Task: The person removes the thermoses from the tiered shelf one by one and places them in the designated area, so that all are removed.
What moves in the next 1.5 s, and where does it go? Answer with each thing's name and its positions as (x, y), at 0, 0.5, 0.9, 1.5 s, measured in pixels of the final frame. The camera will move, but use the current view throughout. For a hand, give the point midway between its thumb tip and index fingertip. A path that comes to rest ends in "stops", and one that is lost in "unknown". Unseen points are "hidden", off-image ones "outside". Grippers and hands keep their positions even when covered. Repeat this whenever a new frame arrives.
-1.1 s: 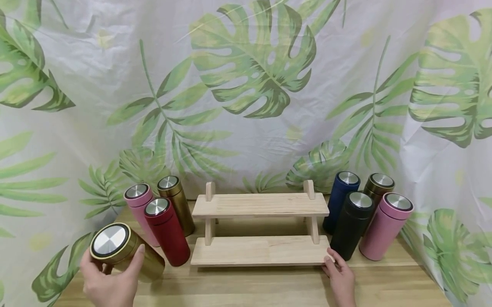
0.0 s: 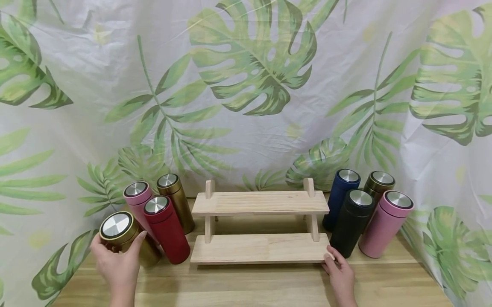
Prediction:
left hand: (118, 228) (122, 228) (121, 225) (124, 219)

